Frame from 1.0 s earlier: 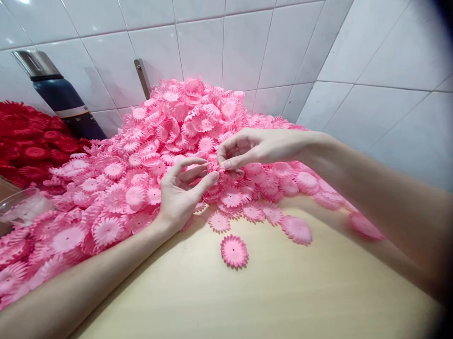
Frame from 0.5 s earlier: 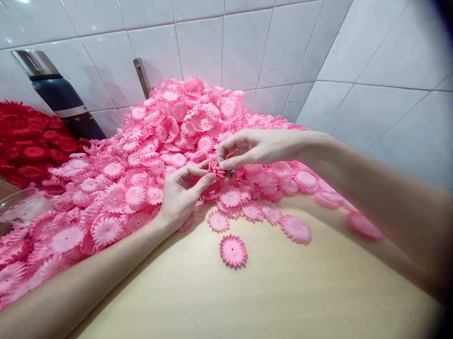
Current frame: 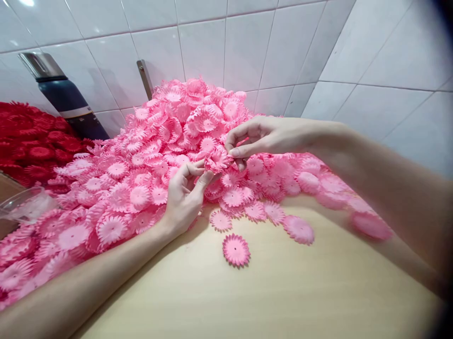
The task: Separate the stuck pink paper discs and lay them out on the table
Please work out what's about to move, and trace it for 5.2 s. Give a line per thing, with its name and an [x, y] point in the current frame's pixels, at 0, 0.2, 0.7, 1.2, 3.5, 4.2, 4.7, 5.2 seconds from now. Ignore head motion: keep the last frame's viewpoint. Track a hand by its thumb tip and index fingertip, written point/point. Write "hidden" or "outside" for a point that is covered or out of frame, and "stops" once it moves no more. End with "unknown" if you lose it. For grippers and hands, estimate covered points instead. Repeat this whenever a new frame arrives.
stack of pink paper discs: [217, 160] [213, 162] [213, 160] [214, 171] hidden [224, 176] [229, 182] [232, 186]
left hand: [213, 172]/[204, 181] [214, 170]/[204, 178] [214, 170]/[205, 177] [219, 170]/[215, 181] [227, 202]/[244, 221] [215, 176]/[219, 162] [233, 198]/[237, 178] [234, 200]/[237, 175]
right hand: [233, 159]/[240, 161] [239, 143]/[244, 151] [222, 166]/[234, 168] [224, 176]/[224, 180] unknown

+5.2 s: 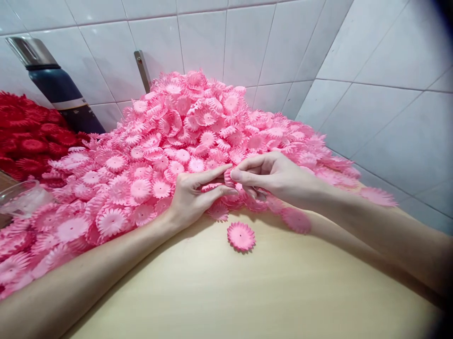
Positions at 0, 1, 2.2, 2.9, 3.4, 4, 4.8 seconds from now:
left hand: [234, 192]/[237, 167] [239, 203]/[248, 169] [237, 199]/[245, 171] [235, 196]/[242, 170] [238, 186]/[228, 189] [227, 173]/[225, 184] [234, 179]/[230, 186]
right hand: [231, 182]/[236, 191] [236, 190]/[238, 196] [237, 187]/[245, 202] [242, 188]/[255, 199] [242, 190]/[246, 198] [245, 186]/[249, 193] [233, 194]/[245, 194]

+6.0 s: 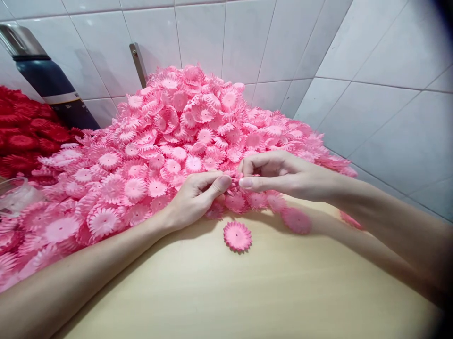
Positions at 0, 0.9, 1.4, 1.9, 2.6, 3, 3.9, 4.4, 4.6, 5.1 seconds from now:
stack of pink paper discs: [235, 181] [234, 184] [235, 177] [243, 187] [234, 174] [231, 174] [230, 176] [267, 199] [295, 250] [306, 246]
stack of pink paper discs: [237, 236] [237, 236] [237, 236] [237, 236] [237, 236] [237, 236] [237, 236] [237, 236] [237, 236] [240, 174]
left hand: [233, 179]/[214, 197] [249, 195]/[223, 205] [237, 184]/[227, 200] [238, 188]/[220, 208] [236, 190]/[227, 171] [231, 179]/[232, 164] [231, 181]/[231, 167] [216, 158]/[215, 163] [216, 159]/[215, 164] [226, 171]/[225, 159]

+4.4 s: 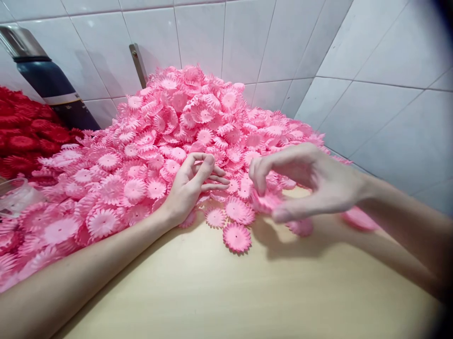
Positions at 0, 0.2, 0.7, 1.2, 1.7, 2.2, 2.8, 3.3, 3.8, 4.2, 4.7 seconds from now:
stack of pink paper discs: [266, 200] [295, 252] [306, 248] stops
stack of pink paper discs: [236, 237] [236, 237] [239, 175] [231, 178] [229, 179] [230, 181] [229, 181] [233, 178] [229, 178] [227, 177] [230, 180]
left hand: [214, 159]/[214, 163] [214, 160]/[214, 165] [224, 172]/[223, 159] [232, 184]/[236, 168] [233, 190]/[232, 165] [235, 195]/[236, 167] [236, 194]/[239, 167] [235, 191]/[237, 167] [232, 188]/[233, 167] [234, 190]/[234, 170] [228, 177]/[220, 171]
right hand: [269, 227]/[264, 204] [274, 269]/[273, 232] [243, 187]/[248, 187] [241, 171]/[237, 176] [236, 185]/[235, 183] [237, 190]/[233, 189] [236, 191]/[233, 190] [241, 183]/[244, 185] [236, 183]/[241, 187] [234, 185]/[249, 189] [238, 175]/[258, 183]

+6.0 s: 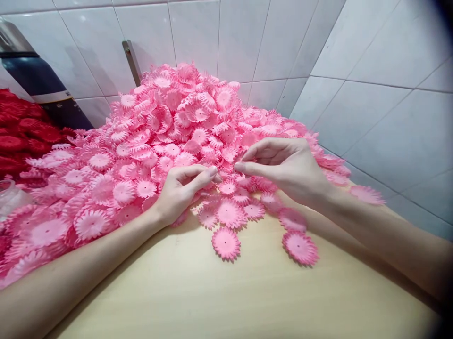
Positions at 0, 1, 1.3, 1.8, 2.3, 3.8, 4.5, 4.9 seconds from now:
pink paper disc: [228, 170] [239, 179] [231, 178] [230, 185] [210, 170] [226, 187] [209, 170] [226, 183]
left hand: [217, 172]/[222, 183] [210, 169]/[205, 166] [223, 180]/[220, 174] [229, 191]/[230, 191] [211, 165]/[209, 169] [229, 195]/[231, 182] [212, 169]/[202, 174] [226, 186]/[223, 182]
right hand: [240, 168]/[243, 164] [232, 191]/[236, 176] [230, 189]/[234, 169] [226, 186]/[237, 175] [233, 167]/[244, 166] [224, 193]/[233, 178] [241, 154]/[253, 153] [226, 193]/[224, 181]

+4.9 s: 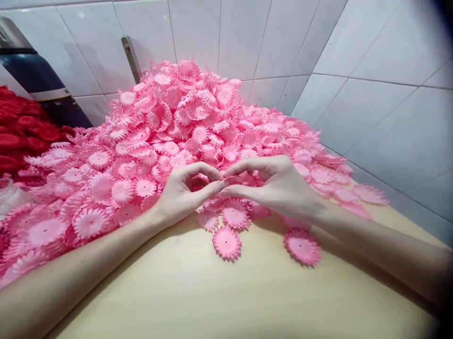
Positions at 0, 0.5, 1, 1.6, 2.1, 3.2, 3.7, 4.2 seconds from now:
pink paper disc: [226, 182] [230, 179] [228, 182] [227, 177] [227, 185] [236, 194] [228, 186] [202, 170]
left hand: [227, 185]/[224, 181] [233, 197]/[230, 182] [233, 198]/[231, 187] [227, 187]/[227, 181] [228, 190]/[232, 189] [235, 200]/[234, 200] [230, 189]/[229, 193] [203, 166]/[197, 172]
right hand: [226, 192]/[224, 180] [229, 186]/[239, 167] [228, 189]/[237, 176] [230, 189]/[234, 171] [230, 188]/[236, 177] [222, 220]/[236, 196] [224, 205]/[236, 186] [229, 182]/[230, 176]

